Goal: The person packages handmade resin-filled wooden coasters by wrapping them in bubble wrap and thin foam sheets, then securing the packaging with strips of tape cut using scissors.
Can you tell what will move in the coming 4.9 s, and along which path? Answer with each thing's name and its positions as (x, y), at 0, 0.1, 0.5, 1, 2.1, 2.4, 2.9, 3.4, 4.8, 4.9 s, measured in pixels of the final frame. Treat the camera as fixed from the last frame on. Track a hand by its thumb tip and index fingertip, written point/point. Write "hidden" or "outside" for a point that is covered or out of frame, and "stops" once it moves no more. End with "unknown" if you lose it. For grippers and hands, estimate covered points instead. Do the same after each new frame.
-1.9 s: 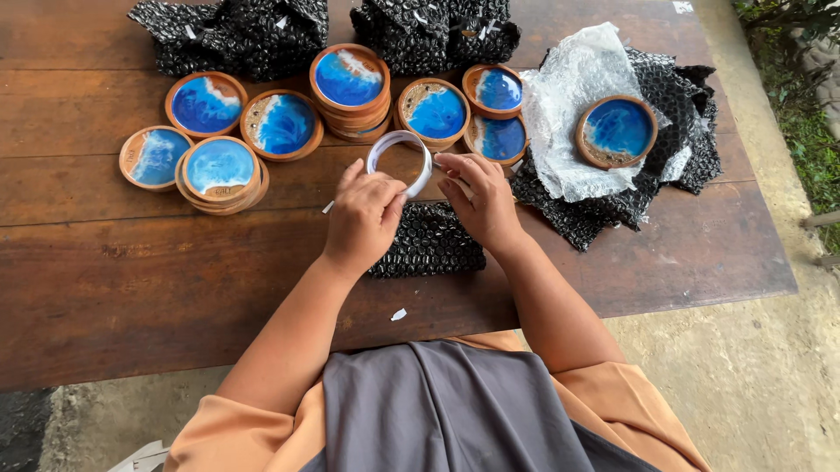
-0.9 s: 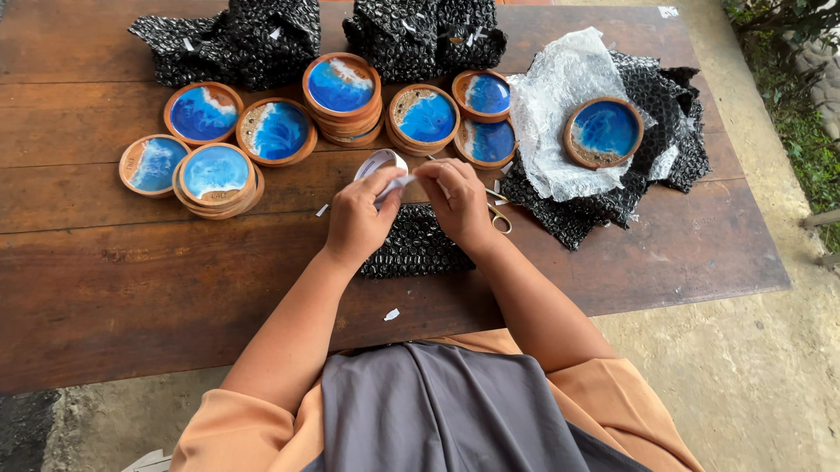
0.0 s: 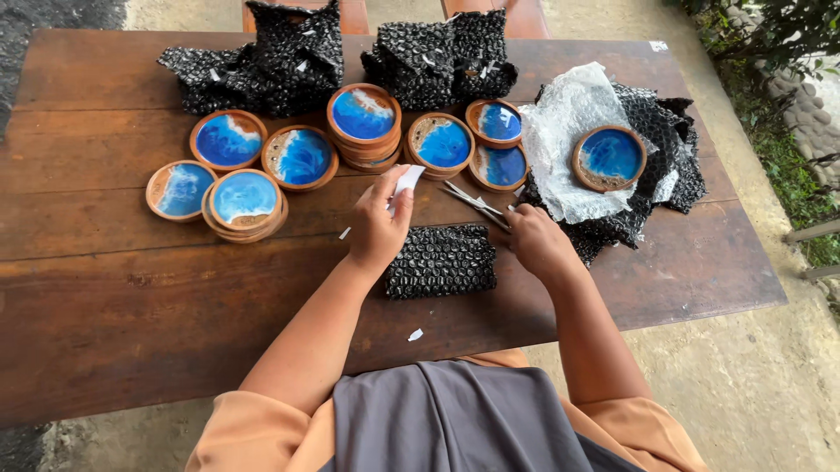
white tape roll: (391, 191) (392, 192) (393, 192) (397, 188) (390, 174) (390, 174) (371, 177) (374, 180) (379, 189) (379, 189)
gold-handled scissors: (483, 207) (483, 210) (488, 208) (467, 224) (451, 187) (450, 189) (449, 182) stops
left hand: (408, 190)/(408, 165) (406, 190)/(410, 168) (404, 189)/(406, 166) (407, 188)/(410, 168) (407, 185)/(414, 164) (407, 185)/(413, 164) (381, 172)/(380, 155) (384, 176)/(387, 158) (391, 184)/(396, 167) (391, 184)/(396, 167)
right hand: (514, 249)/(507, 219) (520, 242)/(510, 218) (524, 232)/(521, 221) (496, 230)/(493, 213) (455, 198)/(459, 192) (459, 202)/(461, 192) (475, 201)/(471, 191) (455, 225)/(467, 188) (459, 215)/(472, 197) (459, 215)/(471, 196)

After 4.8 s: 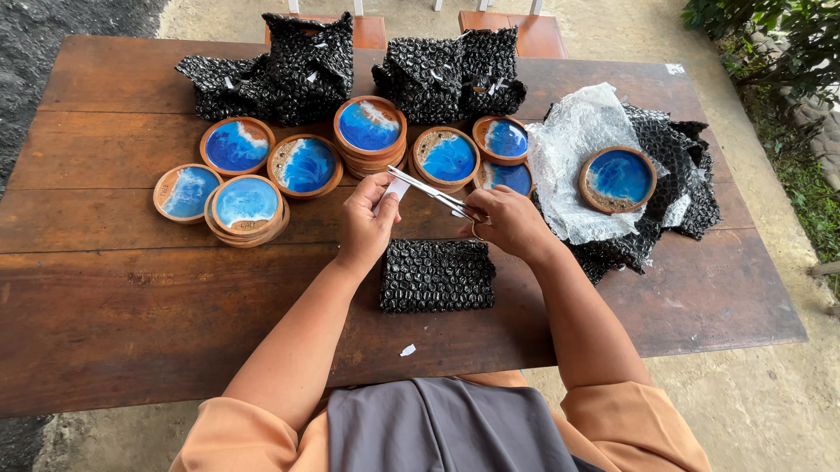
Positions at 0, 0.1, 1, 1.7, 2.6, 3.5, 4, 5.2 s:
white tape roll: (379, 202) (380, 202) (360, 200) hidden hidden (369, 200) stops
gold-handled scissors: (440, 195) (441, 196) (446, 179) (436, 188) (441, 189) (459, 216) (462, 208) (455, 195)
small white tape strip: hidden hidden hidden (386, 189) (392, 184) (407, 189) (419, 188) (456, 189)
left hand: (392, 197)/(398, 181) (392, 198)/(398, 181) (394, 211)/(394, 165) (406, 192)/(384, 184) (400, 189)/(390, 182) (387, 204)/(404, 191) (399, 209)/(419, 186) (439, 261)/(432, 240)
right hand: (461, 232)/(475, 214) (461, 231)/(474, 214) (460, 224)/(480, 196) (468, 216)/(475, 189) (479, 224)/(483, 196) (494, 247)/(491, 224) (501, 231)/(497, 213) (462, 196)/(461, 193)

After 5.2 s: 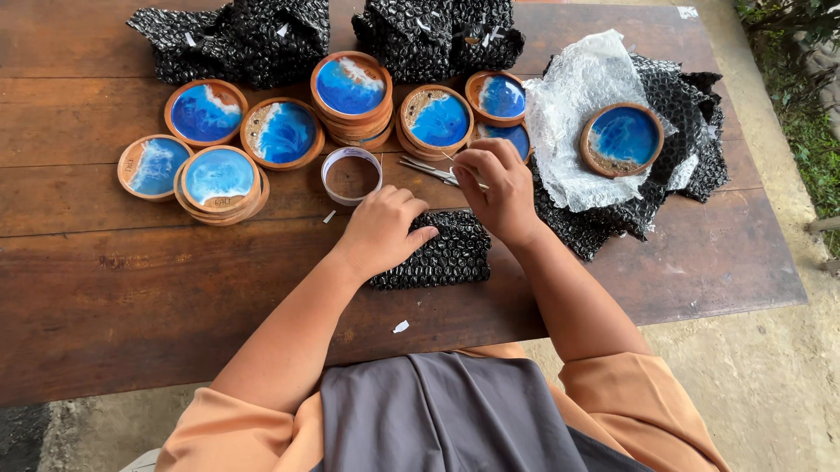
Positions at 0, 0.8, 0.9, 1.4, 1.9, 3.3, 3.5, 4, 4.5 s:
black bubble-wrapped package: (434, 250) (431, 254) (433, 249) (438, 197) (437, 199) (436, 204) (435, 206) (434, 200) (440, 205)
small white tape strip: (449, 156) (420, 188) (420, 184) (432, 168) (444, 152) (435, 150) (432, 156) (437, 156) (454, 154)
left hand: (433, 234)/(425, 210) (441, 236)/(422, 215) (441, 238)/(425, 210) (437, 208)/(427, 177) (433, 218)/(430, 170) (433, 225)/(427, 160) (434, 226)/(429, 162) (427, 219)/(421, 159) (434, 211)/(429, 182)
right hand: (456, 164)/(455, 160) (443, 252)/(427, 190) (444, 247)/(427, 186) (446, 214)/(452, 157) (451, 186)/(451, 155) (443, 192)/(440, 156) (447, 187)/(437, 160) (454, 194)/(442, 157) (456, 174)/(461, 158)

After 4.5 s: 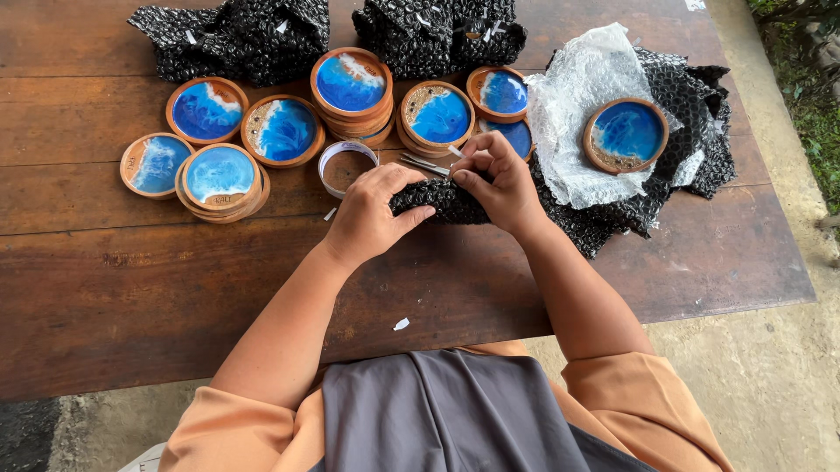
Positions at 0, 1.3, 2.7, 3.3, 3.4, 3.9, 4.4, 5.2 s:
black bubble-wrapped package: (440, 202) (439, 202) (429, 162) (430, 168) (421, 175) (437, 221) (428, 221) (421, 180)
small white tape strip: (454, 151) (443, 150) (433, 182) (415, 168) (403, 159) hidden hidden hidden
left hand: (434, 208)/(429, 178) (434, 203)/(427, 180) (426, 194)/(426, 170) (422, 185)/(411, 152) (411, 175)/(397, 142) (425, 190)/(417, 167) (419, 186)/(410, 175) (420, 172)/(400, 161)
right hand: (457, 171)/(462, 154) (454, 173)/(451, 157) (442, 180)/(440, 186) (450, 172)/(451, 181) (470, 158)/(476, 154) (439, 218)/(438, 144) (429, 180)/(432, 167) (427, 191)/(427, 159)

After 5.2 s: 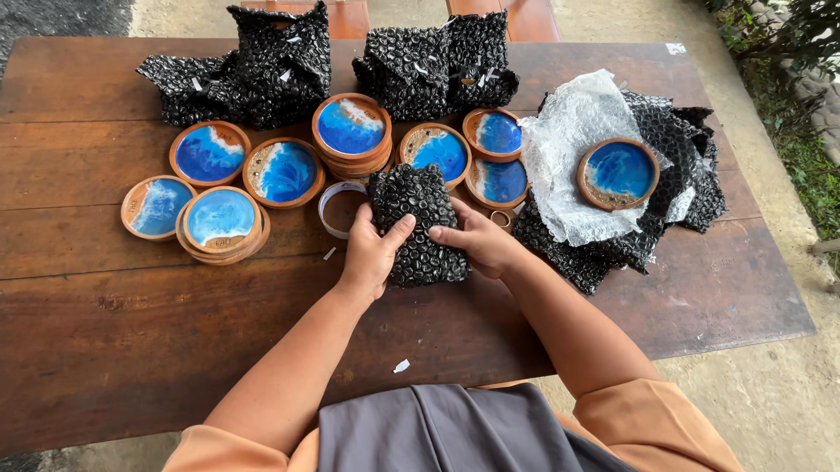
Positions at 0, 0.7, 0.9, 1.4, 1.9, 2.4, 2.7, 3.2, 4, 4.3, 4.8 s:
black bubble-wrapped package: (419, 224) (413, 200) (425, 181) outside (266, 31) (267, 17) stops
blue resin wooden coaster: (617, 173) (617, 173) (617, 173) (617, 173) (617, 173) (617, 173) (620, 135) (621, 147) (637, 189) stops
whitish crumpled wrap sheet: (575, 152) (575, 152) (575, 152) (575, 152) (575, 152) (575, 152) (575, 152) (568, 141) (526, 151) (528, 154) (479, 171)
clear bubble wrap sheet: hidden hidden hidden hidden hidden hidden hidden hidden (567, 109) (580, 125) (610, 128)
left hand: (418, 214)/(398, 203) (393, 216)/(375, 190) (391, 222)/(376, 194) (393, 228)/(403, 224) (405, 225)/(412, 217) (404, 202)/(415, 201) (470, 238)/(473, 242) (557, 155)/(523, 135) (487, 136)/(504, 121) (480, 126)/(492, 119) (453, 128)/(453, 127)
right hand: (425, 233)/(424, 200) (428, 226)/(441, 177) (438, 204)/(454, 155) outside (281, 41)/(318, 24) (458, 156)/(459, 133) (573, 149)/(616, 113) (582, 151)/(649, 125) (591, 141)/(620, 105) (596, 139)/(597, 138) (676, 149)/(673, 152)

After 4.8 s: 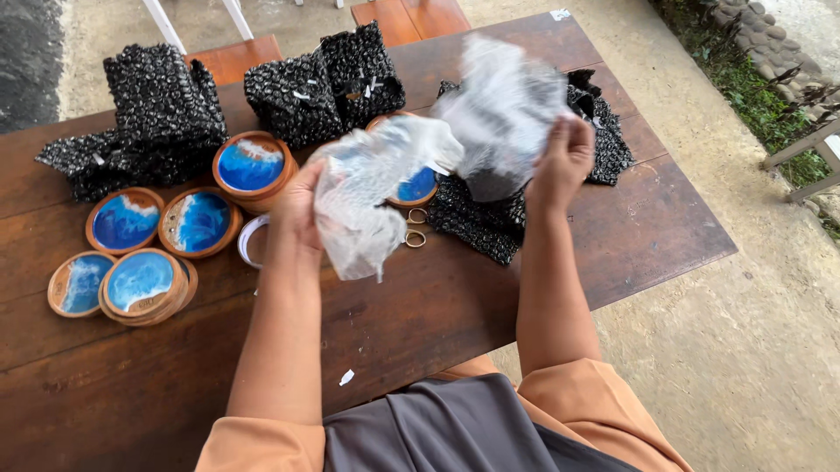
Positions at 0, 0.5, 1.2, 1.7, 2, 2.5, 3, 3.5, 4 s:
whitish crumpled wrap sheet: (370, 187) (333, 269) (326, 355) (325, 293) (307, 311) (299, 299) stops
clear bubble wrap sheet: (505, 111) (531, 118) (518, 126) stops
left hand: (341, 152)/(344, 150) (290, 238)/(301, 230) (326, 317)/(334, 284) (334, 311)/(320, 283) (335, 314)/(314, 286) (292, 323)/(263, 335) (248, 334)/(246, 338) (251, 343)/(245, 353) (252, 331)/(245, 333)
right hand: (560, 119)/(558, 123) (465, 142)/(484, 122) (364, 300)/(368, 298) (377, 250)/(378, 227) (326, 316)/(313, 278) (323, 337)/(303, 277) (321, 333)/(305, 273) (323, 335)/(304, 272) (325, 308)/(311, 266)

